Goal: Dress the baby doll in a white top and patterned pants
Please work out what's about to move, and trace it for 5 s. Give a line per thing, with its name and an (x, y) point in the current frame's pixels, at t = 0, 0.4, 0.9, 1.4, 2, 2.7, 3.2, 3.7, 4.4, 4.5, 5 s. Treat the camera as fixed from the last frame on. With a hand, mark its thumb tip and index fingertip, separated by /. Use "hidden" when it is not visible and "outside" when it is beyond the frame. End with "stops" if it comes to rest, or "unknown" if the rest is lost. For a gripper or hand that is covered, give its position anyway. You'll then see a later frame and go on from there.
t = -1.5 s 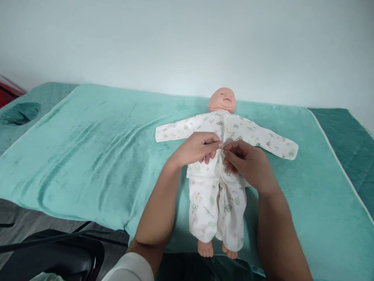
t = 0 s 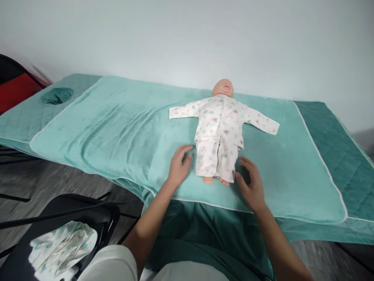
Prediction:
left hand: (189, 156)/(193, 149) (202, 173)/(204, 172) (202, 180)/(205, 176) (209, 186)/(212, 183) (220, 180)/(222, 177) (217, 179)/(221, 175) (199, 164)/(200, 159) (204, 117)/(206, 120) (190, 107)/(194, 108) (183, 106)/(187, 106) (168, 113)/(166, 109)
right hand: (237, 174)/(240, 162) (229, 179)/(229, 177) (233, 185)/(233, 181) (225, 180)/(223, 175) (228, 183)/(226, 179) (232, 186)/(229, 182) (238, 178)/(236, 178) (240, 124)/(239, 125) (254, 114)/(250, 114) (261, 115)/(258, 113) (277, 131)/(278, 127)

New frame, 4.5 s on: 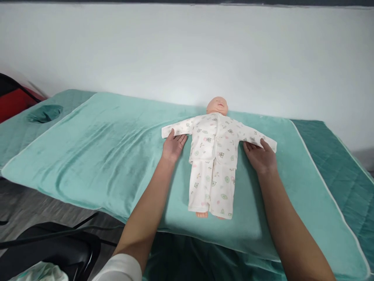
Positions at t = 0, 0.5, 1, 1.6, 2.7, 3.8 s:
left hand: (175, 130)/(180, 128) (159, 136)/(157, 131) (181, 166)/(183, 162) (204, 212)/(198, 204) (201, 213)/(196, 208) (187, 217)/(183, 214)
right hand: (260, 139)/(256, 138) (278, 159)/(278, 154) (235, 211)/(238, 195) (229, 216)/(230, 211) (211, 216)/(208, 216) (218, 224)/(212, 218)

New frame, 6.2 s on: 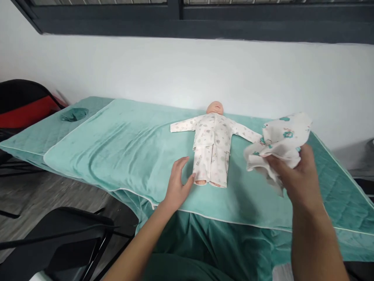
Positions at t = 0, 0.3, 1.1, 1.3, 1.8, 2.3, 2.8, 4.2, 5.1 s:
white patterned button-up baby top: (213, 131) (213, 131) (213, 127) (213, 123) (212, 122) (212, 122) (212, 122) (213, 121) (212, 125)
white garment with teal prints: (279, 146) (264, 165) (278, 177) stops
left hand: (194, 174)/(190, 158) (192, 156)/(193, 148) (213, 114)/(216, 112) (211, 114)/(215, 113) (211, 114)/(216, 113) (209, 116)/(217, 114) (209, 116)/(217, 114) (215, 121)/(216, 120) (213, 132)/(215, 131)
right hand: (265, 157)/(283, 141) (258, 163)/(268, 158) (249, 127)/(252, 127) (236, 116)/(237, 115) (218, 116)/(215, 114) (217, 117)/(216, 110) (218, 116)/(217, 112) (216, 120)/(216, 116) (214, 127)/(214, 129)

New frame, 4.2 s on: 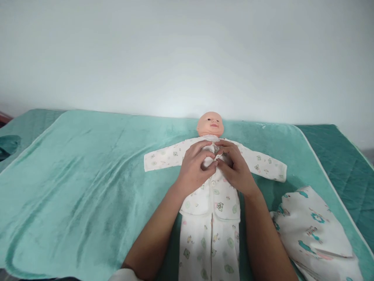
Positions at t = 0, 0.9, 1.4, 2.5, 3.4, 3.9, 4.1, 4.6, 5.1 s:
white patterned button-up baby top: (212, 176) (211, 184) (210, 187) (213, 187) (224, 177) (232, 171) (234, 169) (242, 174) (242, 181)
left hand: (214, 162)/(216, 160) (213, 187)/(216, 183) (209, 182)/(212, 185) (217, 186)/(216, 181) (185, 162)/(185, 159) (188, 154)/(187, 147) (189, 151)/(189, 143) (171, 147)/(176, 142) (179, 156)/(193, 144)
right hand: (217, 160)/(216, 155) (214, 182)/(215, 181) (215, 187)/(216, 188) (219, 189)/(216, 189) (242, 164)/(244, 157) (235, 158)/(233, 148) (237, 150)/(232, 140) (237, 142)/(232, 132) (235, 143)/(227, 140)

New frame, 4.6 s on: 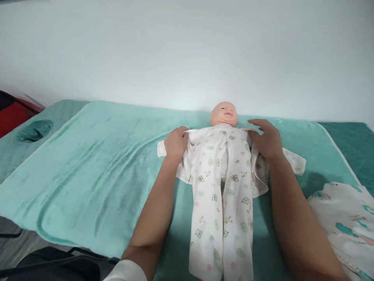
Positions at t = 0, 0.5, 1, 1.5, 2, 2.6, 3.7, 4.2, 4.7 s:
baby doll: (223, 173) (223, 173) (223, 173) (223, 173) (223, 173) (232, 177) (221, 176) (219, 173) (215, 176)
white patterned button-up baby top: (256, 162) (256, 169) (255, 169) (250, 148) (253, 150) (188, 161) (253, 170) (257, 169) (260, 168)
left hand: (184, 134)/(188, 131) (192, 143)/(206, 131) (187, 143)/(194, 130) (184, 144)/(187, 135) (184, 139)/(185, 135) (174, 143)/(180, 138) (176, 143)/(176, 132) (245, 146)/(251, 146) (255, 147)/(254, 146)
right hand: (252, 132)/(246, 122) (249, 133)/(240, 131) (253, 131)/(245, 128) (195, 140)/(195, 138) (187, 142)/(193, 139) (199, 134)/(205, 134) (248, 144)/(248, 135) (263, 144)/(259, 139) (264, 142)/(259, 145)

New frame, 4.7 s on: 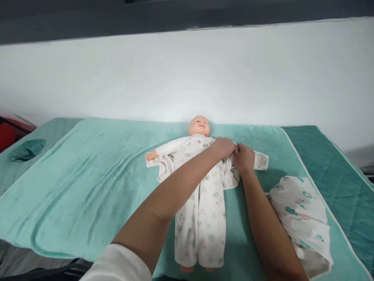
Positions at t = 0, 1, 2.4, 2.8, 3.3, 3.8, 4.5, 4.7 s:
baby doll: (200, 180) (193, 178) (196, 179) (196, 179) (196, 179) (196, 179) (196, 168) (196, 166)
patterned baby pants: (200, 209) (200, 209) (194, 209) (194, 209) (197, 216) (196, 223) (195, 203) (195, 202)
left hand: (228, 152)/(229, 151) (218, 145)/(224, 141) (188, 155)/(184, 155) (187, 155)/(185, 156) (186, 188)/(182, 191) (182, 188)/(180, 191) (180, 168)/(178, 163) (179, 166)/(179, 165)
right hand: (235, 147)/(233, 150) (242, 150)/(242, 142) (199, 150)/(202, 156) (215, 171)/(224, 182) (211, 169)/(218, 179) (212, 195)/(221, 205) (203, 184)/(208, 182) (202, 181)/(208, 180)

